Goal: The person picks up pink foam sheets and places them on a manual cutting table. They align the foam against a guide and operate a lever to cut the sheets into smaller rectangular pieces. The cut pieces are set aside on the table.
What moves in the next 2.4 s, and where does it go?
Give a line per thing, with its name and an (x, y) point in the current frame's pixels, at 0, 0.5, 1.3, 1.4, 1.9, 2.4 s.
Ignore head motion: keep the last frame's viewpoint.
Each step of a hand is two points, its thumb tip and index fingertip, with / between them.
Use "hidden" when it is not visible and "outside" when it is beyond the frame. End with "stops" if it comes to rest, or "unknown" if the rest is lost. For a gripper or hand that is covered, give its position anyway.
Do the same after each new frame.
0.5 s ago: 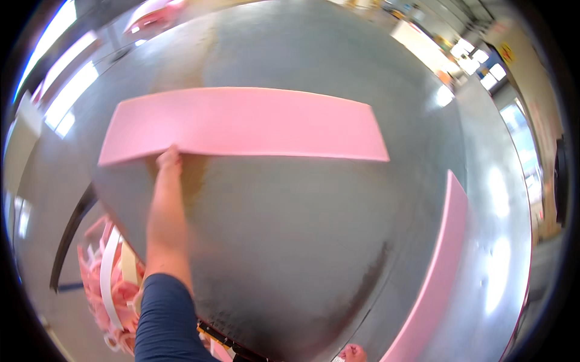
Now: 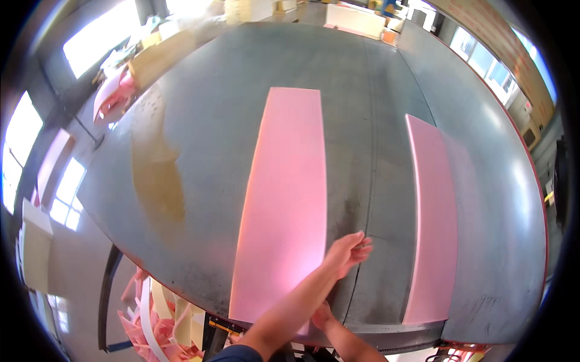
long pink foam sheet: (285, 195) (265, 193) (342, 196) (341, 195) (341, 198) (346, 204)
left hand: (346, 233)/(347, 231) (227, 245)/(221, 238) (300, 230)/(293, 215) (298, 230)/(290, 215) (297, 235)/(291, 219) (296, 235)/(291, 218)
right hand: (311, 295)/(306, 290) (298, 292)/(302, 290) (347, 303)/(349, 302) (347, 303)/(349, 300) (347, 308)/(349, 305) (342, 314)/(343, 314)

